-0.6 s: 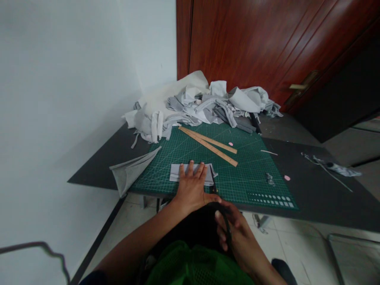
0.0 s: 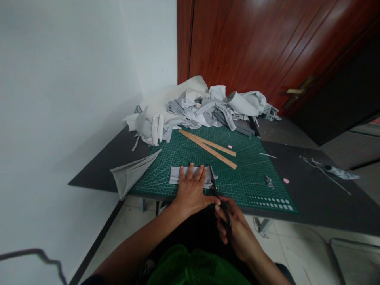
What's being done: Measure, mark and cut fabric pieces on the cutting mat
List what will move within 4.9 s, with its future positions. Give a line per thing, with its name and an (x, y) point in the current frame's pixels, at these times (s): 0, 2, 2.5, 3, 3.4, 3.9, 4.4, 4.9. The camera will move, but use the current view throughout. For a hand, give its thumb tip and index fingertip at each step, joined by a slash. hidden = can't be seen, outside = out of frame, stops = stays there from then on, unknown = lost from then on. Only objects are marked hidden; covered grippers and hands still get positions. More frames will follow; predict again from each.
black tailor's scissors: (218, 198) (275, 192) (265, 173) (253, 157) (252, 154) (258, 156) stops
small folded gray fabric piece: (191, 176) (191, 177) (200, 156) (200, 150) (202, 151) stops
wooden ruler: (208, 149) (208, 149) (210, 144) (207, 141) stops
left hand: (220, 198)/(207, 170) (224, 211)/(212, 172) (226, 174)/(219, 154) (220, 166)/(218, 150) (223, 169)/(220, 152) (213, 146)/(216, 142) (212, 156)/(211, 158) (212, 160)/(211, 159)
right hand: (217, 205)/(217, 200) (273, 197)/(271, 195) (261, 180)/(261, 176) (255, 165)/(253, 160) (250, 150)/(245, 149) (214, 142)/(211, 146) (214, 141)/(213, 146) (213, 145)/(212, 147)

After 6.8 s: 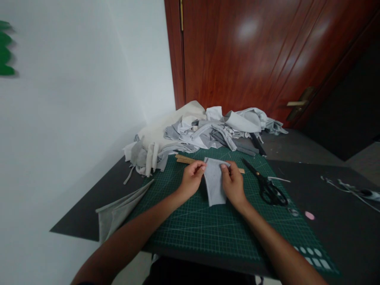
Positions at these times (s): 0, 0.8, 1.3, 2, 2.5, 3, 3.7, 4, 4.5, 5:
small folded gray fabric piece: (216, 180) (217, 176) (215, 179) (214, 174) (216, 174) (213, 174) (212, 172) (208, 179) (206, 177) (207, 175)
left hand: (207, 166)/(206, 167) (210, 170)/(205, 172) (207, 174)/(206, 167) (206, 168)/(202, 165) (205, 167)/(200, 165) (204, 166)/(200, 164) (202, 165)/(200, 164) (198, 159)/(207, 170) (207, 167)/(204, 168) (206, 168)/(201, 167)
right hand: (223, 165)/(221, 167) (216, 167)/(217, 164) (219, 166)/(219, 170) (222, 166)/(220, 167) (225, 166)/(222, 169) (224, 171)/(220, 170) (219, 168)/(223, 159) (215, 175)/(216, 161) (211, 174)/(214, 166) (213, 172)/(216, 166)

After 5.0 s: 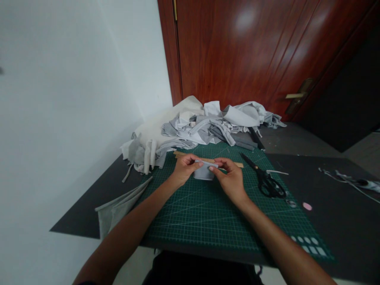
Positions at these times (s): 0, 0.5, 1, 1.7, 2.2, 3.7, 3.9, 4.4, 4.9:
left hand: (204, 164)/(199, 162) (205, 166)/(202, 157) (203, 164)/(199, 162) (209, 171)/(207, 167) (208, 167)/(204, 168) stops
right hand: (211, 167)/(214, 161) (214, 166)/(215, 164) (217, 163)/(216, 165) (214, 168)/(211, 167) (209, 168)/(209, 165) (209, 170)/(210, 168) stops

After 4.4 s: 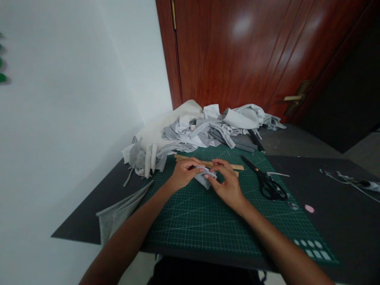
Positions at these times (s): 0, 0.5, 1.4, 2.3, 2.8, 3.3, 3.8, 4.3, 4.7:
small folded gray fabric piece: (205, 177) (205, 175) (206, 178) (206, 177) (206, 177) (205, 177) (205, 174) (213, 173) (210, 170)
left hand: (206, 170)/(205, 169) (206, 170)/(205, 169) (208, 171)/(204, 173) (209, 170)/(208, 172) (209, 170)/(208, 169) (208, 168)/(207, 168) (208, 170)/(207, 169) (209, 175)/(213, 178) (210, 180)/(214, 163)
right hand: (207, 176)/(209, 173) (208, 174)/(211, 174) (213, 172)/(213, 174) (211, 170)/(213, 171) (209, 173)/(213, 173) (209, 172)/(214, 170) (209, 173)/(213, 166) (215, 173)/(209, 169) (219, 172)/(215, 169)

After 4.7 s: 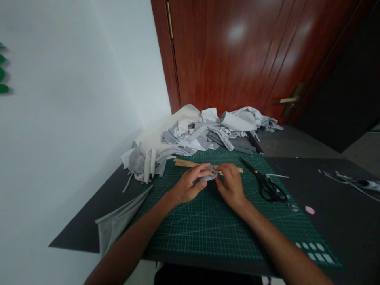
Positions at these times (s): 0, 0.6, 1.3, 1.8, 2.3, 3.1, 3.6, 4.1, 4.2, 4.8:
small folded gray fabric piece: (210, 173) (204, 182) (204, 187) (205, 187) (204, 188) (210, 168) (211, 169) (210, 167) (212, 167) (208, 166)
left hand: (209, 184)/(213, 167) (204, 173)/(207, 161) (207, 180)/(211, 172) (205, 180)/(210, 176) (206, 182)/(205, 177) (194, 168)/(189, 170) (202, 167)/(201, 169) (197, 162)/(198, 167) (197, 161)/(199, 167) (198, 164)/(197, 166)
right hand: (218, 175)/(214, 172) (210, 175)/(212, 175) (208, 178)/(212, 180) (207, 178)/(211, 178) (208, 179)/(210, 179) (224, 165)/(224, 167) (227, 162)/(225, 165) (224, 164)/(224, 165) stops

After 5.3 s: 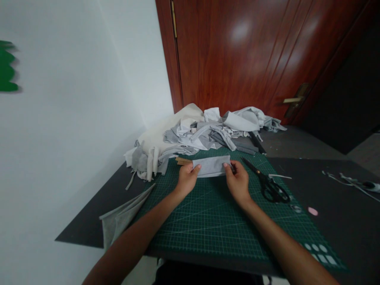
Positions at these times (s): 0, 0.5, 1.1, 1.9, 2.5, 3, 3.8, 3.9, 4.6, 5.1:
small folded gray fabric piece: (211, 166) (209, 172) (210, 174) (208, 174) (208, 174) (209, 177) (209, 181) (209, 181) (211, 185) (211, 189)
left hand: (203, 166)/(200, 169) (210, 170)/(212, 173) (207, 171)/(212, 172) (208, 172)/(213, 172) (204, 168)/(210, 171) (212, 176)/(217, 170) (212, 181)/(215, 173) (211, 180)/(216, 173) (214, 181)/(218, 181) (214, 181)/(211, 191)
right hand: (225, 164)/(224, 164) (213, 177)/(208, 176) (211, 180)/(204, 176) (211, 183)/(204, 180) (204, 187)/(202, 181) (214, 177)/(214, 171) (214, 179)/(216, 179) (214, 180)/(215, 178) (213, 182)/(213, 171) (215, 174)/(215, 177)

